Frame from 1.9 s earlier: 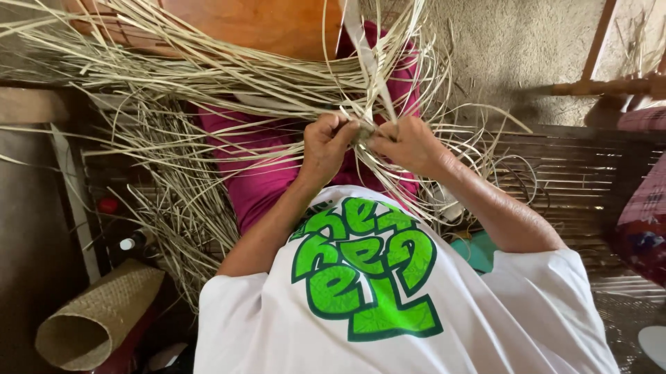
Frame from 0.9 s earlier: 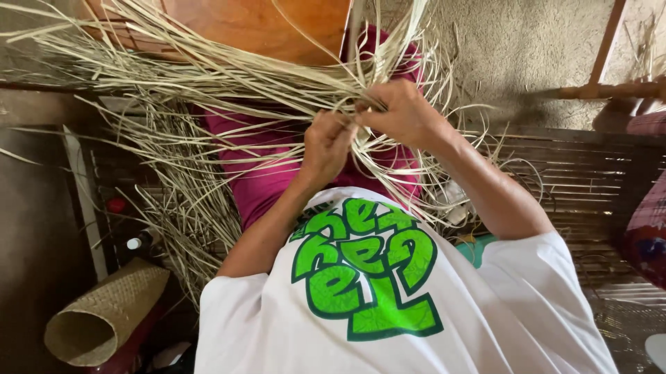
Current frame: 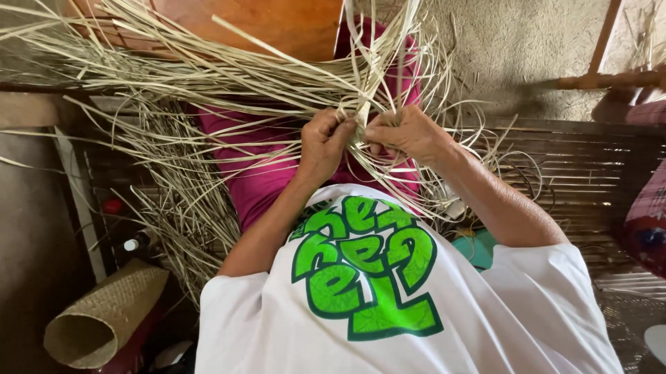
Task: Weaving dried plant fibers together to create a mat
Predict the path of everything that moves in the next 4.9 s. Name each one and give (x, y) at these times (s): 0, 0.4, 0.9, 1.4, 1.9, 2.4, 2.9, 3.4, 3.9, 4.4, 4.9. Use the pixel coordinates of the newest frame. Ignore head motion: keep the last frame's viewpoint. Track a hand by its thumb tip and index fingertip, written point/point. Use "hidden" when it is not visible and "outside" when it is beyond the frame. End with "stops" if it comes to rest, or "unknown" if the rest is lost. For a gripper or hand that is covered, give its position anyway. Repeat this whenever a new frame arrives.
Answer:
left hand: (353, 123)/(355, 122) (355, 127)/(354, 127) (341, 122)/(346, 124) (346, 124)/(351, 118) (348, 127)/(351, 118) (360, 124)/(357, 124) (357, 122)/(355, 117) (236, 18)/outside (350, 124)/(345, 124) (343, 123)/(329, 116) (343, 121)/(330, 115)
right hand: (367, 135)/(370, 139) (364, 115)/(356, 112) (359, 107)/(363, 111) (342, 103)/(357, 110) (348, 98)/(353, 96) (395, 172)/(409, 127) (359, 158)/(370, 148) (367, 162)/(368, 159) (359, 171)/(369, 167) (345, 125)/(334, 113) (305, 221)/(291, 217)

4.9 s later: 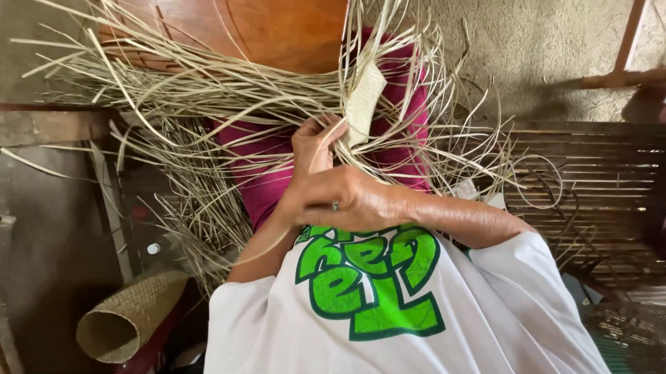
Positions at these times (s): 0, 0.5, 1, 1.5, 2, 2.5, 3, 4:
left hand: (348, 124)/(335, 119) (340, 157)/(340, 161) (333, 132)/(330, 132) (332, 134)/(331, 132) (341, 134)/(344, 131) (341, 129)/(344, 125) (346, 124)/(349, 122) (352, 128)/(350, 124)
right hand: (307, 221)/(293, 217) (343, 151)/(359, 145) (344, 145)/(361, 144) (408, 130)/(414, 128) (334, 128)/(340, 121) (333, 112)/(338, 113) (348, 138)/(349, 133) (372, 139)/(374, 139)

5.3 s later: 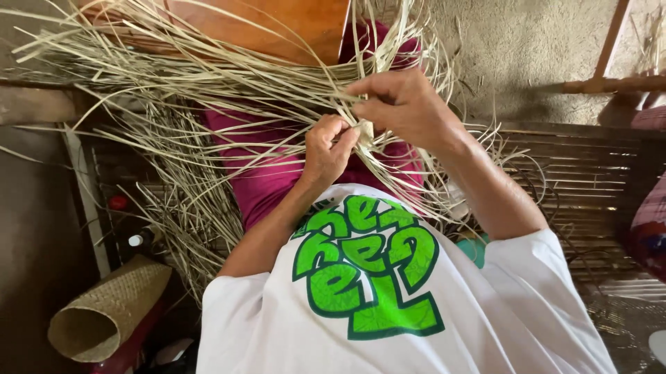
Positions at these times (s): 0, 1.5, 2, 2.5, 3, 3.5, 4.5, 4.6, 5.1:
left hand: (357, 129)/(353, 131) (354, 125)/(349, 129) (357, 125)/(353, 131) (355, 125)/(355, 131) (356, 124)/(353, 127) (347, 122)/(352, 121) (349, 117)/(343, 127) (349, 115)/(342, 126) (352, 124)/(351, 114)
right hand: (364, 110)/(349, 101) (363, 115)/(351, 110) (355, 119)/(362, 121) (375, 120)/(382, 129) (367, 126)/(364, 122) (359, 107)/(353, 98) (341, 106)/(347, 99) (344, 110)/(351, 103) (385, 160)/(430, 86)

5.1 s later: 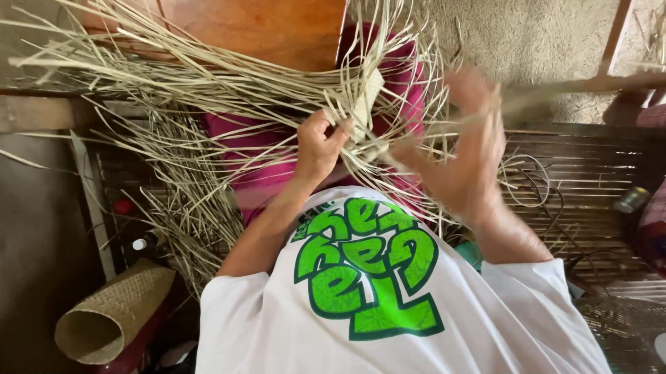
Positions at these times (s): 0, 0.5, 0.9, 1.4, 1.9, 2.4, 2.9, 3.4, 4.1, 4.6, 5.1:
partly woven straw piece with long loose strands: (363, 102) (365, 100) (362, 104) (354, 103) (356, 106) (359, 98) (339, 98) (342, 104) (355, 94) (357, 99) (353, 92)
left hand: (352, 125)/(351, 115) (354, 119)/(349, 119) (353, 119)/(344, 112) (298, 68)/(301, 69) (240, 23)/(240, 25) (340, 107)/(335, 116) (310, 114)/(305, 108) (314, 136)/(309, 120) (286, 118)/(289, 137) (310, 136)/(321, 133) (275, 22)/(268, 33)
right hand: (384, 161)/(427, 87) (409, 111)/(424, 105) (357, 205)/(347, 181) (367, 156)/(369, 160) (375, 164)/(381, 172) (353, 163)/(355, 146) (423, 146)/(432, 130) (328, 170)/(338, 164) (336, 166)/(347, 151) (333, 166)/(346, 156) (347, 155)/(347, 150)

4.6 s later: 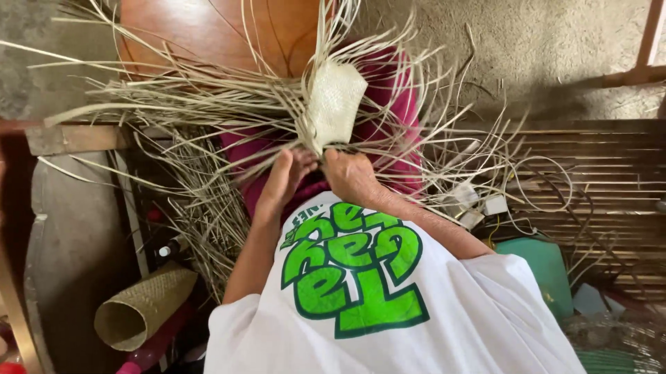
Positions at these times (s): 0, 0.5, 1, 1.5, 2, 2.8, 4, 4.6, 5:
partly woven straw piece with long loose strands: (334, 104) (328, 98) (330, 103) (300, 106) (297, 98) (324, 90) (341, 88) (343, 97) (347, 96)
left hand: (286, 141)/(306, 138) (243, 44)/(246, 54) (298, 117)/(302, 122) (264, 114)/(268, 117) (259, 101)/(260, 107) (279, 104)/(290, 91) (327, 118)/(320, 114) (335, 118)/(327, 114) (313, 117)/(315, 123)
right hand: (319, 168)/(331, 158) (331, 157)/(331, 153) (336, 161)/(333, 157) (320, 159)/(326, 160) (323, 163)/(322, 167) (330, 136)/(332, 119) (323, 121)/(321, 111) (291, 200)/(280, 185) (336, 132)/(349, 147)

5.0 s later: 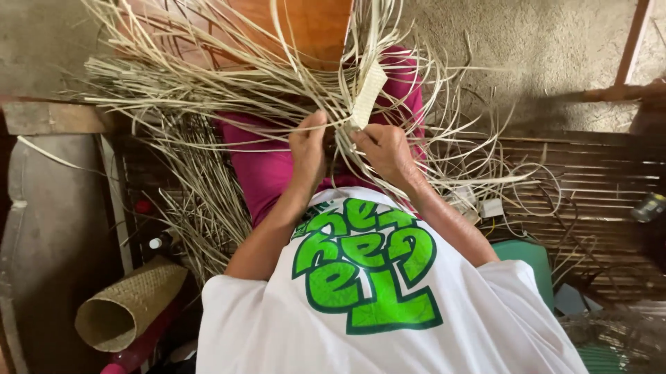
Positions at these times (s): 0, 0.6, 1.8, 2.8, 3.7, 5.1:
left hand: (328, 117)/(329, 123) (335, 132)/(327, 133) (331, 128)/(332, 132) (331, 122)/(337, 118) (345, 125)/(342, 126) (350, 130)/(346, 132)
right hand: (351, 134)/(362, 150) (348, 133)/(354, 147) (332, 106)/(329, 109) (335, 129)/(340, 134) (349, 105)/(335, 96) (359, 130)/(359, 133)

